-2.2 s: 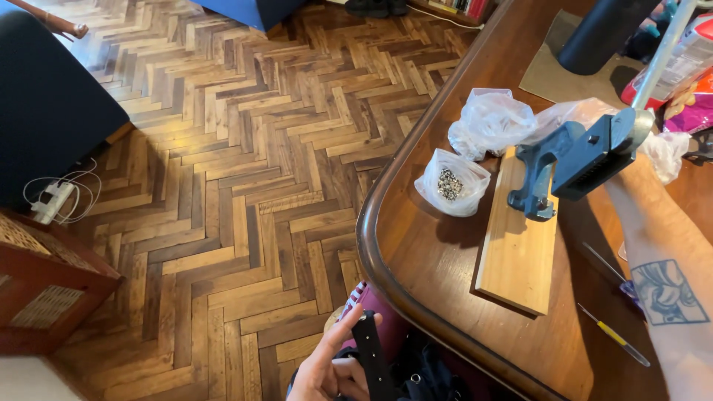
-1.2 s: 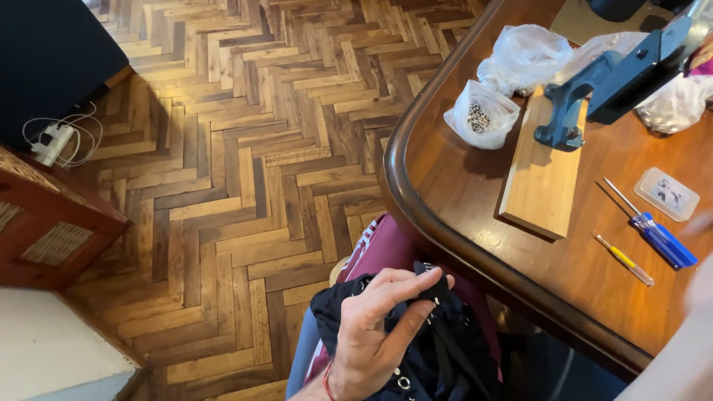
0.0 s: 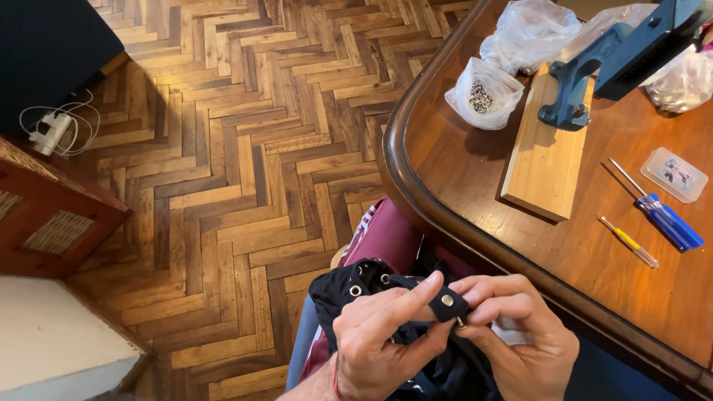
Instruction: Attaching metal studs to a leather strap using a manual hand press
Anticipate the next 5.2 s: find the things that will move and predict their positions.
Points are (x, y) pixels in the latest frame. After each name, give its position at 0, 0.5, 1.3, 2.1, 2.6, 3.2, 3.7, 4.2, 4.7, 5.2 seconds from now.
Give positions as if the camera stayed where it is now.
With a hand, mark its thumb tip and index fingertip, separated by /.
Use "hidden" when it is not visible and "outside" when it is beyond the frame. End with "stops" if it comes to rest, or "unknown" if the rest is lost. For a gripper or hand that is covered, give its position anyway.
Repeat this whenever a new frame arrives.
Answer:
black leather strap: (450, 306) (452, 310) (458, 314) (448, 280) (445, 281) (456, 304) (461, 310) (470, 312) (473, 325) (472, 325)
silver metal stud: (460, 323) (458, 321) (457, 306) (450, 272) (445, 273) (457, 303) (463, 314) (474, 322) (472, 316) (470, 315)
left hand: (453, 306)/(436, 276) (450, 309)/(433, 276) (454, 306)/(432, 241) (443, 296)/(435, 237) (442, 290)/(432, 244) (455, 314)/(440, 271) (458, 316)/(446, 283) (468, 320)/(458, 296) (471, 329)/(465, 312) (472, 331)/(463, 313)
right hand: (462, 325)/(470, 317) (458, 325)/(462, 298) (487, 314)/(504, 260) (609, 15)/(618, 13) unknown

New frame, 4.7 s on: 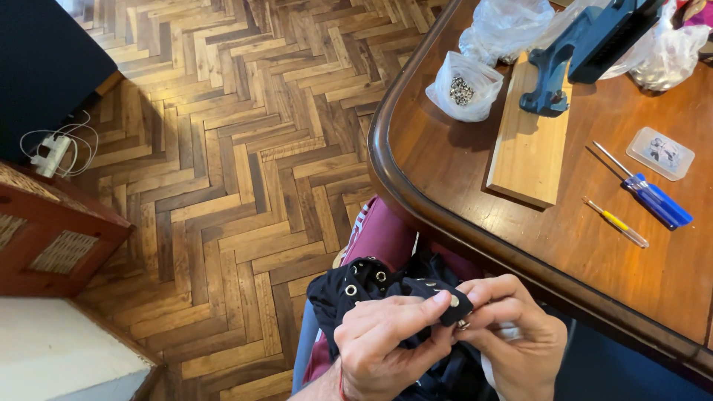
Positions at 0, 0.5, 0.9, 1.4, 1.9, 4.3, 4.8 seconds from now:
black leather strap: (455, 310) (454, 310) (453, 312) (455, 312) (442, 296) (396, 284) (408, 298)
silver metal stud: (453, 301) (452, 301) (454, 304) (459, 317) (441, 278) (395, 273) (405, 284)
silver metal stud: (462, 324) (460, 324) (460, 324) (459, 329) (445, 294) (401, 290) (411, 303)
left hand: (452, 313)/(442, 297) (452, 315)/(439, 298) (454, 320)/(438, 298) (455, 324)/(436, 296) (443, 301)/(418, 236) (400, 320)/(370, 232) (410, 334)/(381, 239)
right hand: (456, 331)/(468, 327) (456, 332)/(468, 329) (456, 332)/(454, 287) (457, 339)/(451, 315) (439, 319)/(442, 282) unknown

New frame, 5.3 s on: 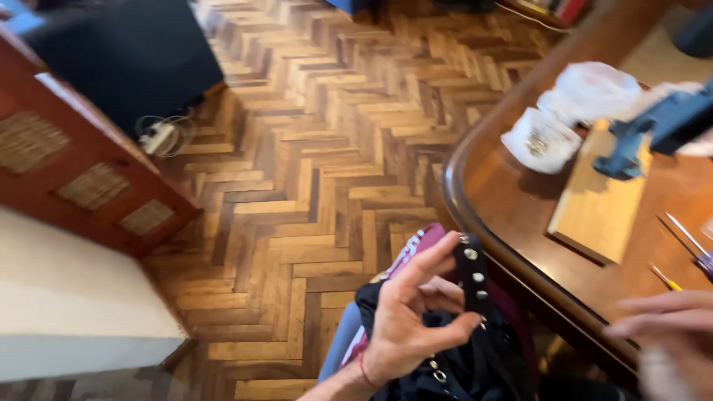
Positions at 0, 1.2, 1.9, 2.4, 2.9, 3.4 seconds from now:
black leather strap: (478, 292) (494, 314) (494, 314) (498, 318) (505, 323) (488, 298)
silver metal stud: (478, 277) (496, 305) (491, 300) (498, 305) (504, 306) (481, 267)
silver metal stud: (481, 294) (502, 325) (501, 320) (506, 326) (513, 332) (486, 283)
silver metal stud: hidden (500, 346) (502, 339) (502, 350) (507, 356) (492, 305)
left hand: (477, 320)/(453, 237) (492, 329)/(472, 274) (495, 319)/(470, 275) (496, 328)/(477, 277) (501, 344)/(484, 273) (485, 325)/(451, 223)
right hand: (642, 327)/(617, 337) (500, 361)/(519, 333) (496, 346)/(499, 323) (502, 352)/(491, 335) (506, 362)/(501, 343) (491, 342)/(493, 334)

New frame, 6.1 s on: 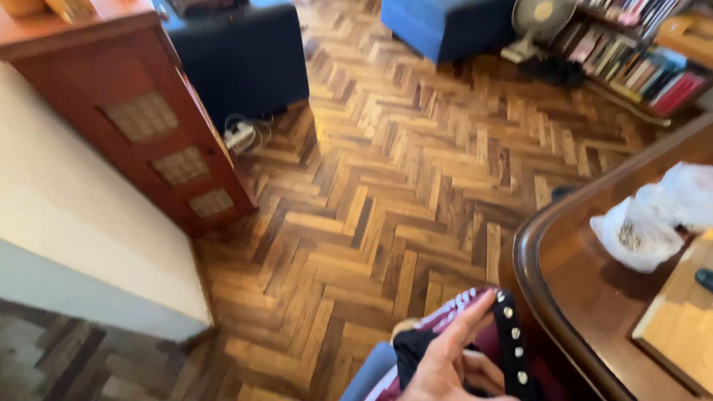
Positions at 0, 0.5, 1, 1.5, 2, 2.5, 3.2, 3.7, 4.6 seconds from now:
black leather strap: (518, 362) (542, 354) (563, 382) (563, 389) (564, 392) (573, 397) (551, 388) (541, 399) (529, 384)
silver metal stud: (515, 333) (536, 321) (558, 351) (569, 383) (575, 395) (586, 399) (555, 349) (545, 357) (538, 373)
silver metal stud: (518, 352) (541, 340) (563, 368) (569, 395) outside outside (555, 366) (544, 376) hidden
silver metal stud: (521, 378) (545, 367) (568, 396) outside outside outside (553, 391) (542, 399) hidden
silver metal stud: hidden (567, 397) outside outside outside outside outside outside hidden
left hand: outside/(488, 293) (543, 397)/(508, 280) outside/(527, 291) outside/(544, 321) outside/(549, 335) outside/(561, 347) outside/(547, 305) (540, 393)/(534, 311) (533, 393)/(529, 326)
right hand: (656, 354)/outside (560, 394)/(560, 369) outside outside/(579, 389) outside outside outside outside outside/(532, 390)

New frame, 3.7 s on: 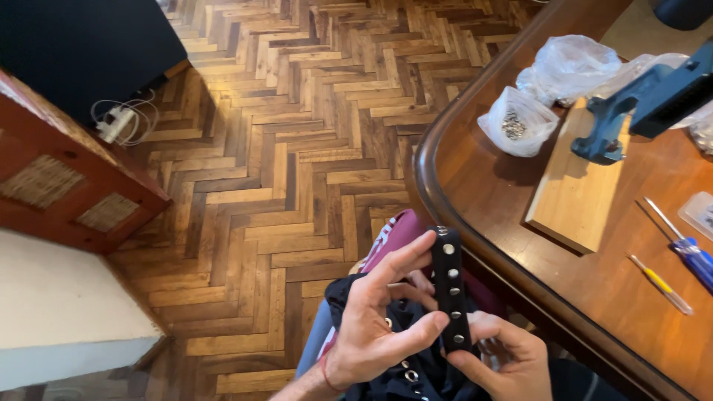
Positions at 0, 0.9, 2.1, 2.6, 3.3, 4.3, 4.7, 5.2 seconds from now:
black leather strap: (455, 314) (445, 301) (603, 279) (662, 178) (577, 168) (587, 176) stops
silver metal stud: (452, 273) (452, 288) hidden hidden hidden hidden hidden hidden
left hand: (444, 316)/(428, 235) (441, 316)/(426, 252) (634, 254)/(645, 232) (675, 120)/(701, 83) (608, 129)/(611, 102) (611, 124)/(614, 94) (608, 128)/(610, 98) (624, 111)/(622, 97)
right hand: (450, 359)/(459, 348) (472, 323)/(457, 299) (579, 306)/(569, 296) (659, 177)/(645, 176) (608, 158)/(595, 161) (610, 154)/(601, 165) (608, 154)/(598, 169) (606, 161)/(595, 178)

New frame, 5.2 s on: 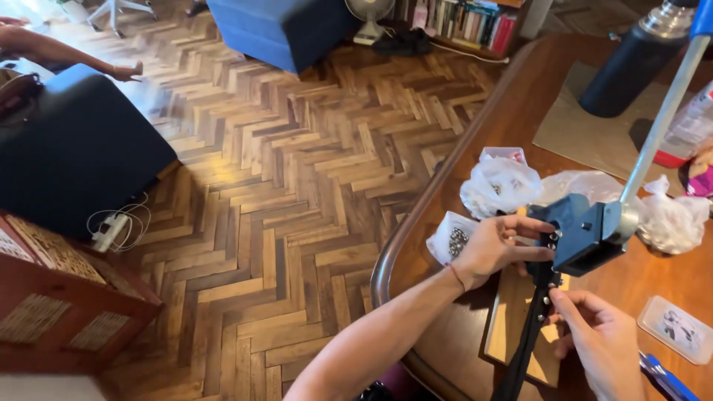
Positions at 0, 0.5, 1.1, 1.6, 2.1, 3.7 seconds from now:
press lever with blue grip: (666, 111) (666, 111) (666, 111) (666, 111) outside outside
right hand: (555, 290)/(549, 307) (550, 289)/(544, 302) (561, 292)/(557, 299) outside outside outside

